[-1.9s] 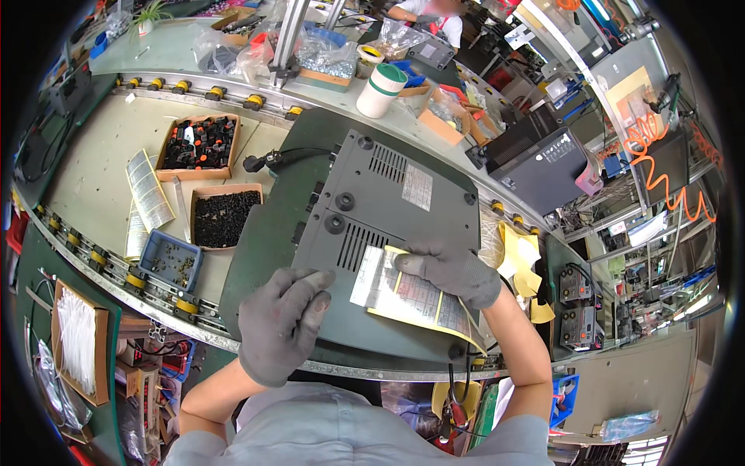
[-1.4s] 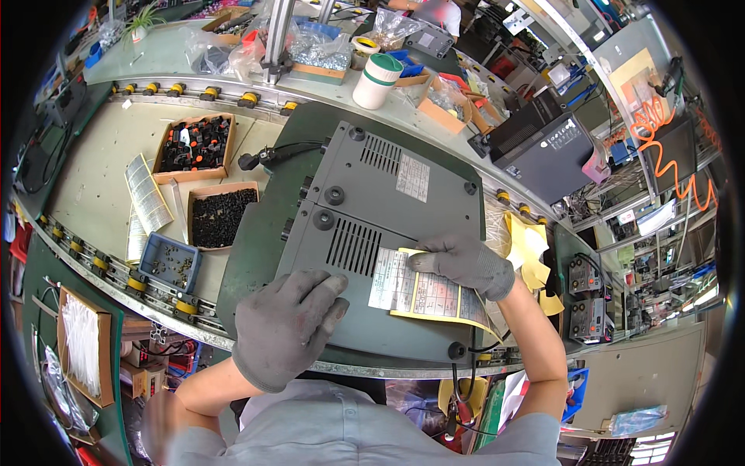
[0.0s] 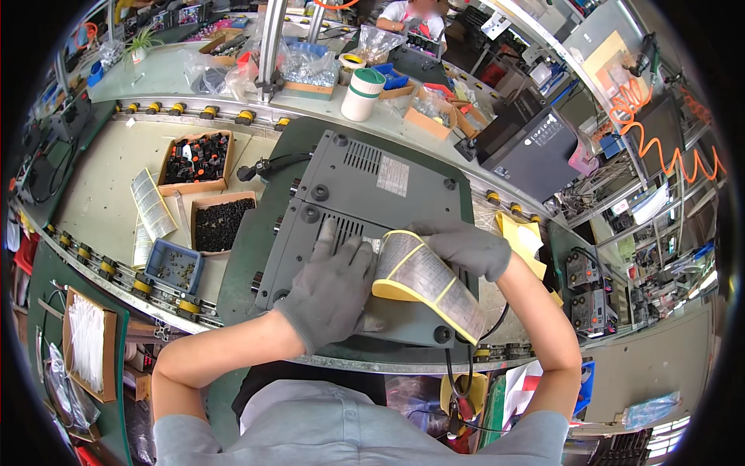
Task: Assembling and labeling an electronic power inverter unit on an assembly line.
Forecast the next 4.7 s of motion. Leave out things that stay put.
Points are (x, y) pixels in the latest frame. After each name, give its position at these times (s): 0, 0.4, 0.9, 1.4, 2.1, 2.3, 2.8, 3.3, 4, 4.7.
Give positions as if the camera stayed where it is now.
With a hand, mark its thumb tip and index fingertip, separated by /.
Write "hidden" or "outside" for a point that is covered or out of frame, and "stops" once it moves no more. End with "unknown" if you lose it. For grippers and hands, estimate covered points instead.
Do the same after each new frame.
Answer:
yellow-backed label sheet: (428, 283) (439, 198) (192, 238) stops
silver specification label: (375, 254) (377, 264) (377, 264) (377, 264) (355, 282) hidden hidden hidden hidden hidden
gray inverter unit: (367, 277) (367, 277) (367, 277) (367, 277) (346, 290) (372, 312) (355, 333) (395, 304) stops
gray inverter unit: (384, 184) (384, 184) (384, 184) (384, 180) (382, 203) stops
left hand: (379, 322)/(367, 252) (401, 403)/(444, 356) (264, 128)/(269, 151) (352, 100)/(359, 114) (256, 210)/(287, 219) (269, 372)/(283, 313) (267, 343)/(252, 306) (321, 240)/(310, 237) (211, 174)/(216, 164) (203, 159)/(207, 151)
right hand: (417, 249)/(406, 248) (436, 139)/(425, 133) (468, 129)/(466, 128) (484, 169)/(473, 166) (443, 288)/(417, 295) (509, 327)/(474, 306) (474, 358)/(452, 333) (510, 322)/(502, 315) (367, 219)/(361, 217) (356, 328)/(335, 327)

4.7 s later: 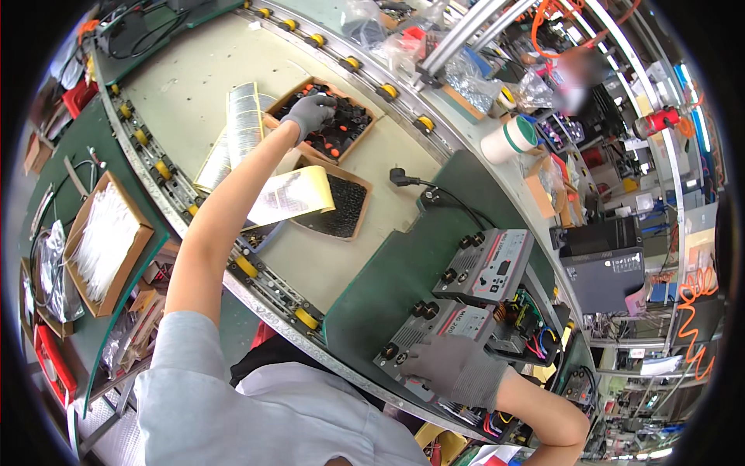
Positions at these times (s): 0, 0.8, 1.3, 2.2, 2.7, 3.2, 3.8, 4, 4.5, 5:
orange-capped black knob: hidden (460, 277) (482, 277) (479, 271) stops
orange-capped black knob: hidden hidden hidden hidden (404, 294) (402, 318) (411, 356) (409, 358) (410, 361) (408, 366)
left hand: (331, 112)/(339, 105) (453, 269)/(463, 266) (475, 279)/(482, 271) (469, 272)/(474, 267) (399, 289)/(405, 280) (413, 313)/(414, 306) (394, 365)/(412, 348) (399, 359)/(406, 349) (398, 364)/(406, 355) (396, 365)/(410, 353)
right hand: (429, 383)/(410, 372) (571, 323)/(574, 316) (565, 323)/(567, 317) (564, 317)/(565, 312) (564, 315)/(564, 310) (564, 314)/(565, 309) stops

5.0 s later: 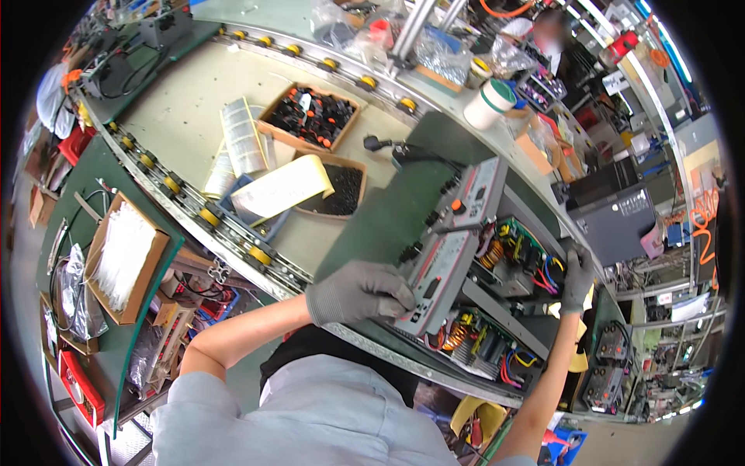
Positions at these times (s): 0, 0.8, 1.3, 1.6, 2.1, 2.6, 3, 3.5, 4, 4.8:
white zip tie: hidden hidden hidden hidden hidden hidden (110, 191) (440, 361) (495, 345) (439, 339)
white zip tie: hidden hidden hidden hidden hidden hidden hidden (395, 363) (384, 333) (377, 360)
left hand: (398, 314)/(410, 300) (229, 142)/(229, 143) (125, 230)/(122, 229) (115, 231)/(113, 230) (109, 229)/(103, 226) (122, 243)/(119, 238) (117, 219)/(117, 209) (421, 380)/(415, 372) (385, 331)/(387, 322) (388, 344)/(396, 334)
right hand: (573, 251)/(572, 246) (575, 260)/(575, 254) (576, 254)/(572, 249) (574, 253)/(572, 246) (573, 251)/(572, 244) (567, 255)/(569, 249) (572, 255)/(573, 249) (458, 370)/(462, 348) (534, 362)/(534, 355) (447, 344)/(455, 340)

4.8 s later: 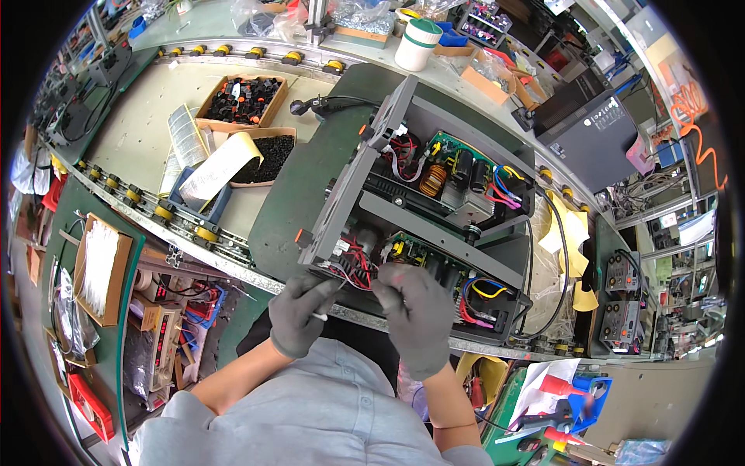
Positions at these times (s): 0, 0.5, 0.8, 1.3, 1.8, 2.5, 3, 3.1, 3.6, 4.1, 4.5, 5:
gray inverter unit: (452, 165) (452, 165) (452, 165) (452, 165) (452, 165) (452, 160) (435, 150) stops
white zip tie: (372, 277) (379, 273) (381, 272) (372, 282) (387, 302) (378, 297) stops
white zip tie: (320, 316) (344, 304) (348, 303) (341, 309) (346, 302) (483, 112) (436, 105) (433, 106) (435, 108) (431, 106) (429, 119) (425, 120)
left hand: (331, 296)/(334, 282) (370, 288)/(365, 273) (368, 286)/(368, 276) (370, 292)/(365, 281) (358, 295)/(355, 290) (362, 156)/(362, 126) (373, 149)/(373, 137) (375, 140)/(374, 137) (376, 139)/(381, 142) (381, 128)/(378, 139) (388, 130)/(390, 138) (387, 144)/(380, 149)
right hand: (384, 281)/(392, 275) (397, 272)/(393, 256) (397, 275)/(392, 258) (385, 286)/(388, 279) (406, 332)/(408, 315) (538, 120)/(534, 110) (464, 107)/(460, 100) (460, 109)/(456, 101) (460, 110)/(456, 101) (459, 108)/(456, 100) (440, 116)/(437, 109) (441, 117)/(435, 112)

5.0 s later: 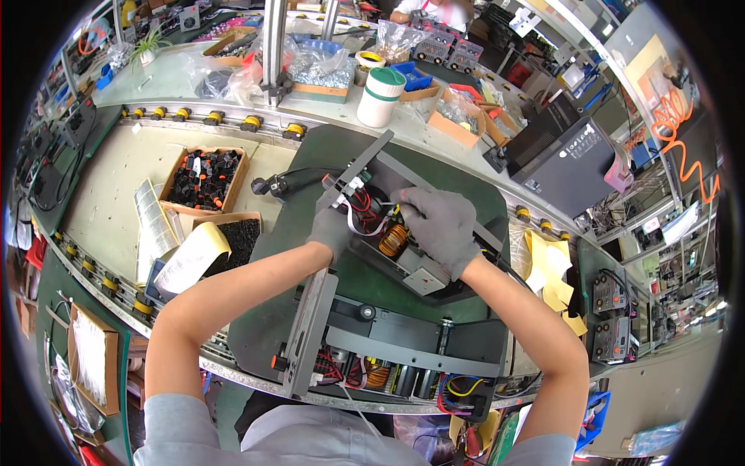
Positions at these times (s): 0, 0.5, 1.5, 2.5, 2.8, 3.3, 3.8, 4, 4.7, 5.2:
white zip tie: (392, 210) (368, 219) (382, 209) hidden hidden hidden hidden (387, 238) (365, 224) hidden
orange-handled cutting pliers: hidden hidden hidden outside outside outside (503, 260) (462, 194) (386, 219) (405, 380)
left hand: (356, 221)/(349, 226) (348, 241)/(346, 229) (369, 222)/(370, 213) (330, 205)/(343, 183) (295, 173)/(303, 154) (434, 274)/(443, 250) (548, 176)/(522, 177) (419, 197)/(408, 188) (350, 248)/(362, 239) (343, 437)/(371, 424)
right hand: (409, 205)/(402, 199) (383, 227)/(377, 222) (395, 209)/(384, 196) (447, 272)/(452, 252) outside outside (454, 271)/(538, 205) (448, 219)/(486, 181) (410, 206)/(400, 199) (428, 368)/(423, 358)

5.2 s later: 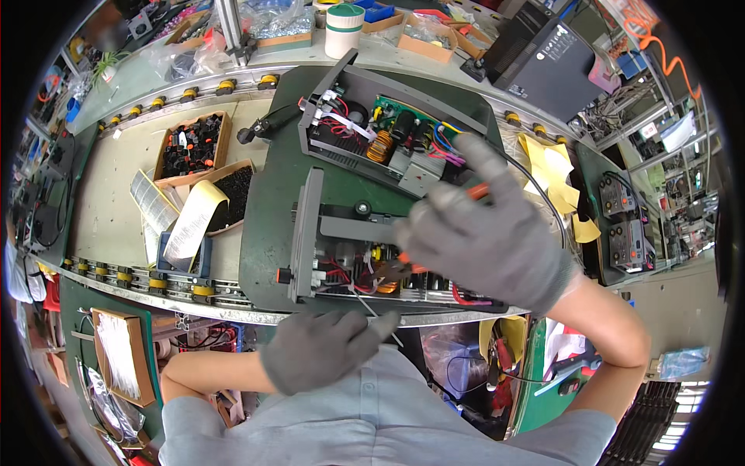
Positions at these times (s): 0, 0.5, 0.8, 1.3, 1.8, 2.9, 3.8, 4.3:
gray inverter unit: (393, 130) (393, 130) (393, 130) (393, 130) (393, 129) (360, 140) (386, 132) (387, 107)
white zip tie: (370, 310) (356, 321) (340, 314) (631, 202) hidden hidden hidden hidden
orange-handled cutting pliers: (410, 262) (375, 230) (386, 226) (589, 413) (546, 424) stops
barcode sticker strip: hidden hidden hidden hidden hidden hidden (493, 234) (539, 174)
left hand: (361, 346)/(386, 325) (350, 338)/(365, 325) (332, 338)/(343, 329) (597, 207)/(635, 182) (456, 167)/(445, 149) (400, 145)/(375, 139) (406, 165)/(384, 153) (511, 151)/(511, 109)
right hand: (430, 242)/(419, 226) (374, 261)/(358, 251) (361, 274)/(368, 257) (581, 409)/(594, 418) (595, 377)/(605, 379) (491, 272)/(488, 262) (511, 234)/(513, 233) (543, 137)/(543, 124)

